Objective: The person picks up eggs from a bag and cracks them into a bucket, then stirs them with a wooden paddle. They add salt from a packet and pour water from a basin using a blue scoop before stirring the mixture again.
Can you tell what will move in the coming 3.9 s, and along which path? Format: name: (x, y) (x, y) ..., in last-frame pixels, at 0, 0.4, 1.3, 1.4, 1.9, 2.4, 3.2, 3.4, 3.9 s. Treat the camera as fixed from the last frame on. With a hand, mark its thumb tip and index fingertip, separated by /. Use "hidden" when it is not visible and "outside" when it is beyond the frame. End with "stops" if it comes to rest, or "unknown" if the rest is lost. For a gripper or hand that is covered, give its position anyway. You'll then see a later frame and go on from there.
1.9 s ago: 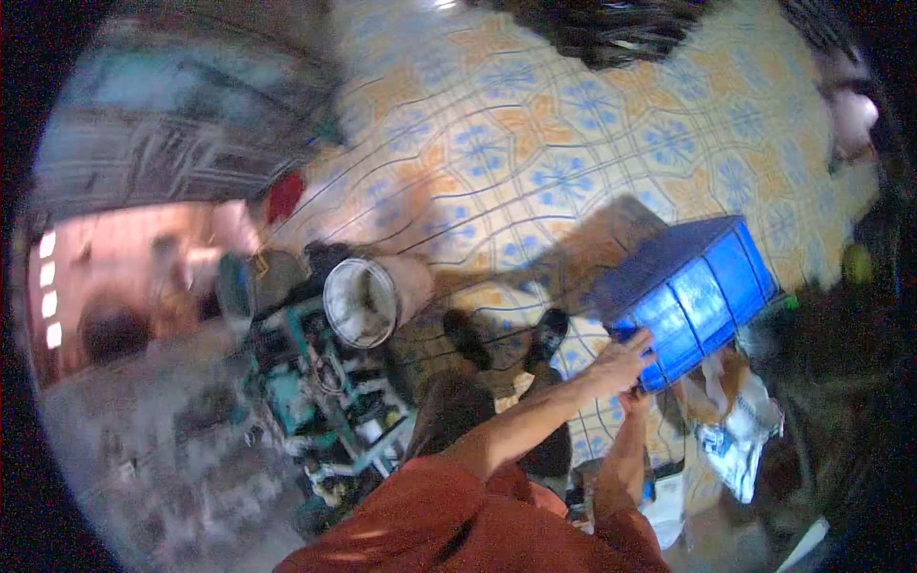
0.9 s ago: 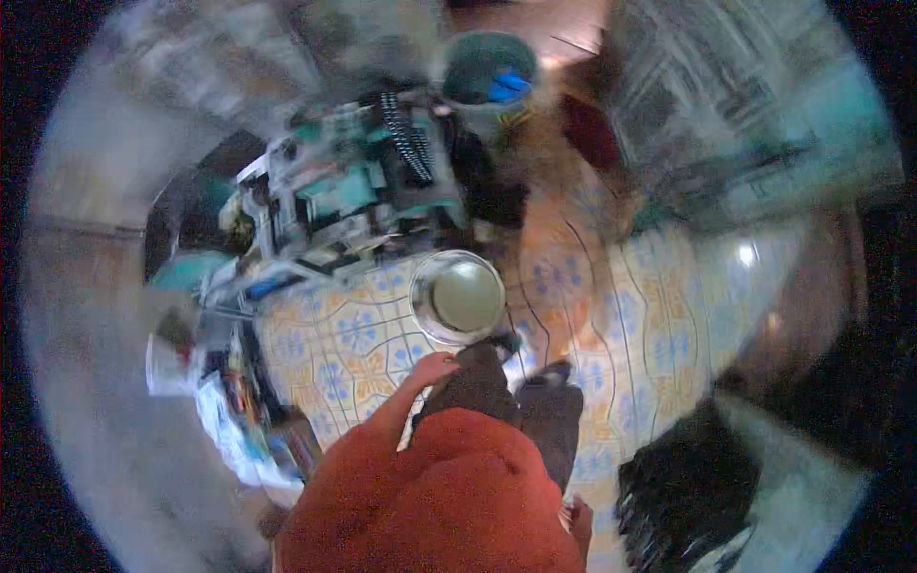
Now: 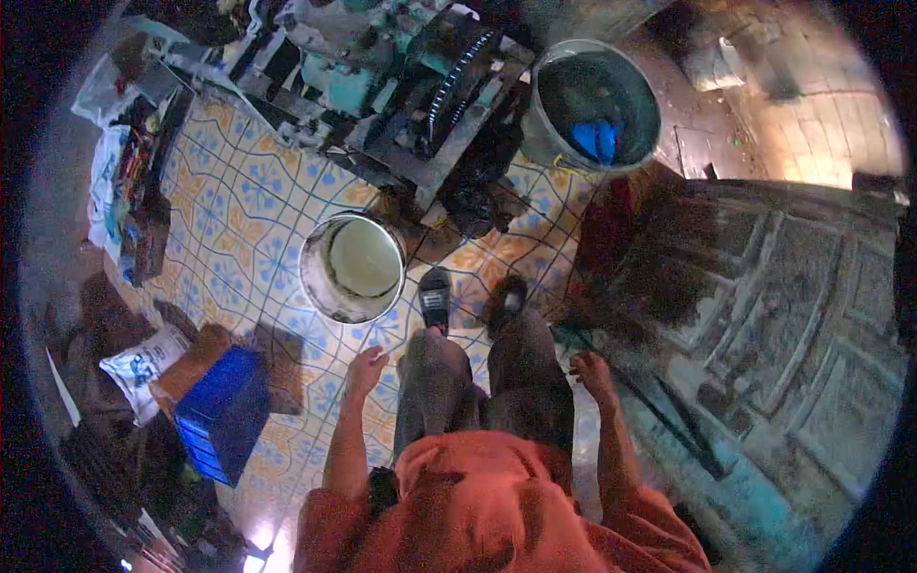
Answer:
left hand: (388, 356)/(379, 347) (474, 257)/(466, 253) (461, 230)/(459, 221) (451, 239)/(454, 225) (477, 231)/(471, 229) (477, 230)/(472, 217) (486, 236)/(480, 222) stops
right hand: (575, 354)/(572, 359) (561, 255)/(564, 253) (498, 197)/(490, 185) (505, 188)/(496, 176) (488, 213)/(490, 210) (494, 219)/(491, 209) (491, 219)/(489, 213) stops

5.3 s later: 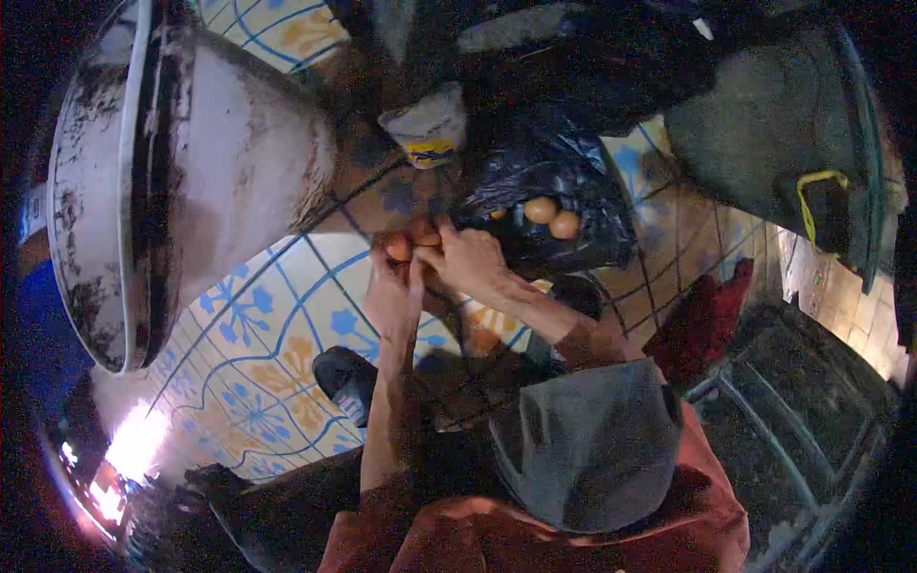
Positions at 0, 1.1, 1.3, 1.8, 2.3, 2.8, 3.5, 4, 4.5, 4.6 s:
black plastic egg bag: (552, 203) (537, 182) (540, 186) (523, 211) stops
brown egg: hidden (562, 163) (556, 159) (548, 164) (552, 189) (118, 154) hidden hidden hidden hidden
brown egg: (397, 248) hidden hidden (395, 220) stops
brown egg: (423, 231) hidden hidden (401, 187) stops
left hand: (420, 257)/(380, 239) (451, 206)/(460, 160) (467, 200)/(477, 149) (407, 289)/(390, 256) (392, 300)/(380, 270) unknown
right hand: (423, 253)/(444, 226) (576, 145)/(566, 126) (558, 160)/(559, 153) (538, 167)/(556, 167) (569, 173)/(539, 161) (148, 220)/(161, 35) unknown

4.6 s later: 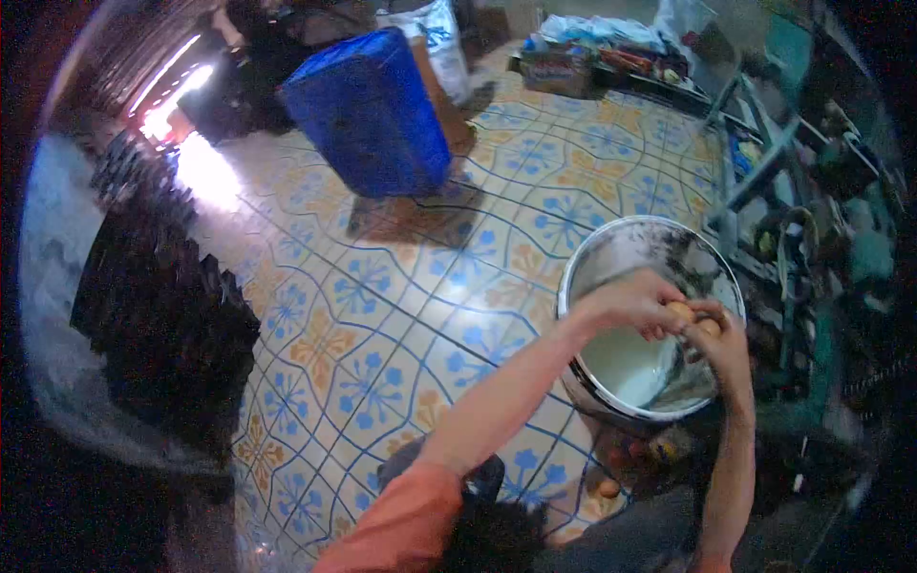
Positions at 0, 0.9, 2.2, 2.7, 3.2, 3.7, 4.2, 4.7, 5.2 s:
brown egg: (679, 312) (678, 315) (723, 345) (759, 509) hidden hidden hidden hidden hidden
brown egg: (708, 328) (711, 328) (745, 401) (757, 530) (741, 541) (725, 550) (702, 522) (613, 465) (653, 343)
brown egg: (608, 488) (608, 488) (608, 488) (608, 488) (608, 488) (608, 488) (608, 488) (605, 489) (713, 438)
left hand: (685, 326)/(685, 323) (669, 326)/(682, 303) (731, 365)/(727, 331) (760, 522)/(763, 510) (741, 496)/(740, 477) (749, 501)/(765, 479) (695, 533)/(713, 507) (616, 487)/(627, 458) (659, 371)/(660, 325)
right hand: (683, 328)/(688, 310) (692, 328)/(691, 307) (732, 405)/(731, 392) (751, 521)/(776, 512) (726, 532)/(733, 529) (723, 542)/(728, 545) (718, 516)/(725, 499) (603, 492)/(612, 482) (708, 440)/(724, 408)

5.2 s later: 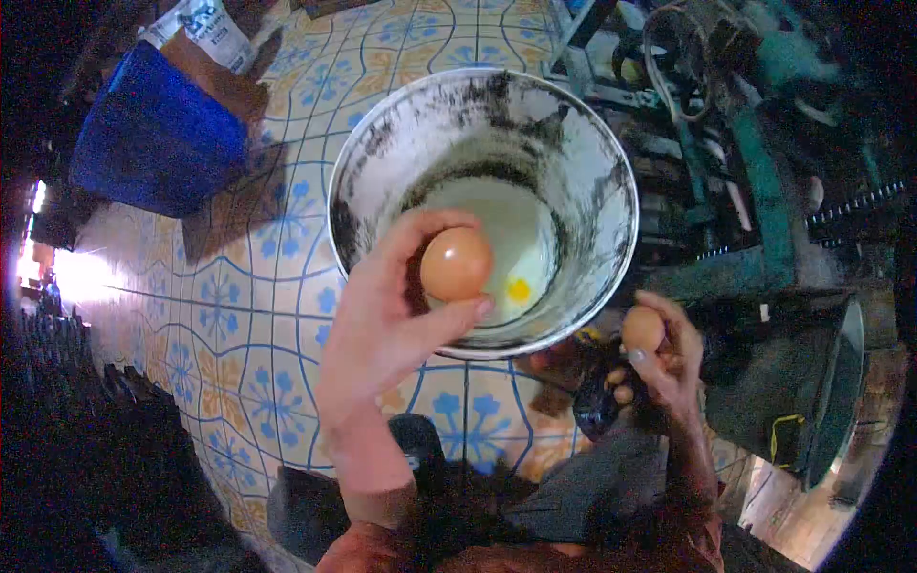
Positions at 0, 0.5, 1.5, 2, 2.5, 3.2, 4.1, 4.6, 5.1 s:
brown egg: (457, 264) (488, 190) (466, 227) (462, 238) (465, 230) (458, 233) (490, 206) (514, 186) (518, 249)
brown egg: (642, 329) (554, 176) (504, 167) (500, 191) (499, 185) (492, 196) (495, 178) (577, 183) (744, 345)
left hand: (489, 303)/(464, 226) (509, 225)/(495, 170) (496, 171)/(497, 173) (509, 193)/(493, 195) (507, 190)/(489, 183) (498, 206)/(492, 205) (458, 208)/(491, 168) (573, 202)/(560, 154) (548, 190)/(538, 225)
right hand: (632, 352)/(641, 294) (539, 198)/(561, 138) (515, 179)/(514, 146) (517, 203)/(510, 178) (509, 193)/(504, 171) (507, 194)/(500, 185) (515, 199)/(511, 175) (589, 173)/(580, 162) (750, 342)/(755, 339)

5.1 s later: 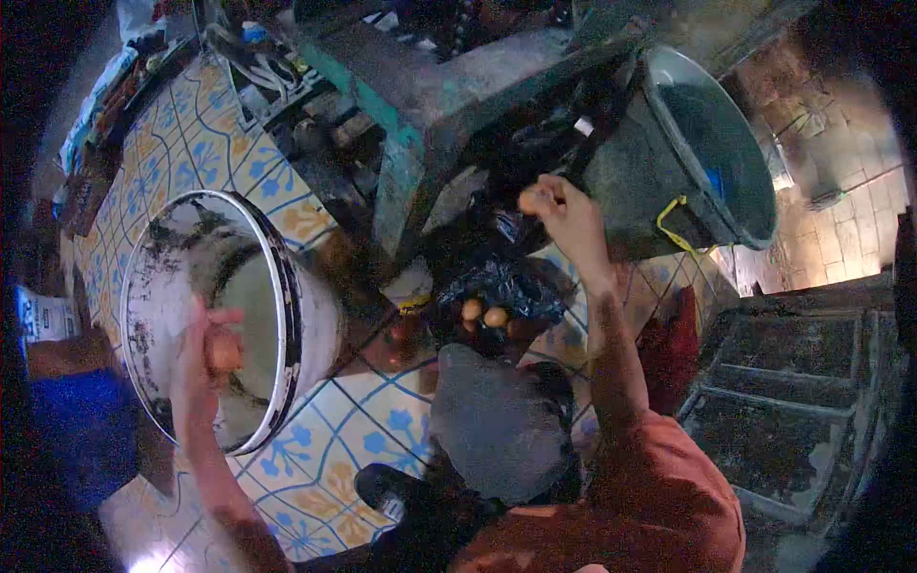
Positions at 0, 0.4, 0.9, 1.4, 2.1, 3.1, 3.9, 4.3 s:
brown egg: (222, 351) (223, 370) (211, 365) (190, 338) (171, 351) (183, 338) (174, 336) (272, 337)
brown egg: (397, 355) (397, 355) (392, 358) (260, 304) (186, 298) (204, 303) (188, 288) (316, 273)
left hand: (195, 301)/(229, 315) (230, 363)/(232, 349) (234, 385)/(217, 340) (215, 354)/(192, 318) (190, 366)/(174, 320) (187, 361)/(186, 314) (188, 361)/(162, 303) (294, 362)/(267, 279)
right hand: (532, 194)/(544, 182) (512, 292)/(506, 283) (391, 372)/(378, 365) (256, 357)/(206, 293) (165, 322)/(163, 282) (192, 343)/(188, 311) (174, 320)/(169, 301) (282, 307)/(281, 289)

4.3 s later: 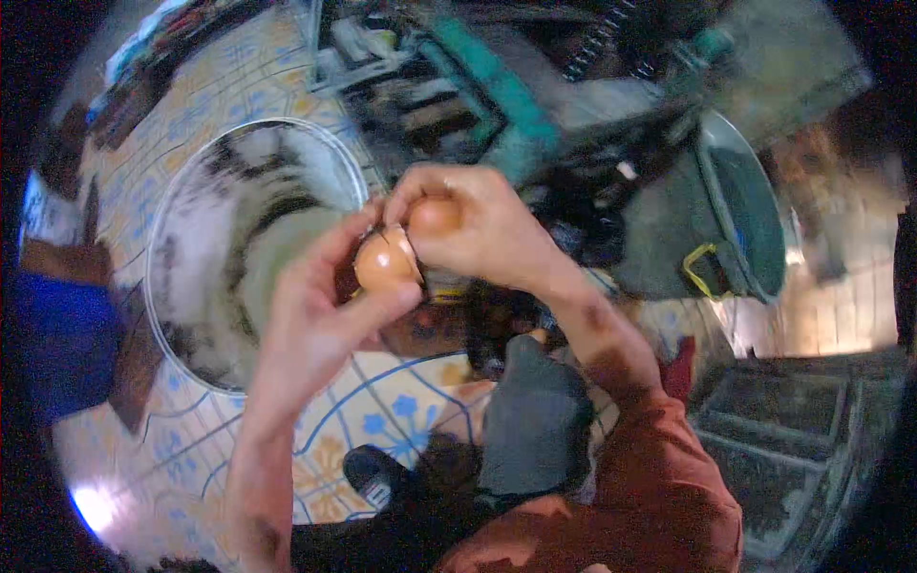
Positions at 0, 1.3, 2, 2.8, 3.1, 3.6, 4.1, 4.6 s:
brown egg: (434, 218) (417, 351) (205, 316) (209, 280) (201, 303) (214, 263) (217, 266) (211, 271)
brown egg: (429, 317) (429, 317) (438, 283) (258, 187) (221, 217) (252, 226) (260, 232) (251, 240)
left hand: (417, 286)/(388, 208) (461, 368)/(447, 357) (257, 326)/(219, 288) (266, 292)/(250, 239) (204, 247)/(242, 252) (258, 256)/(240, 232) (255, 255)/(260, 240) (250, 261)/(255, 242)
right hand: (401, 237)/(399, 221) (464, 307)/(457, 296) (425, 301)/(431, 260) (244, 213)/(259, 150) (218, 240)/(220, 171) (248, 236)/(255, 204) (260, 243)/(265, 219) (253, 249)/(257, 228)

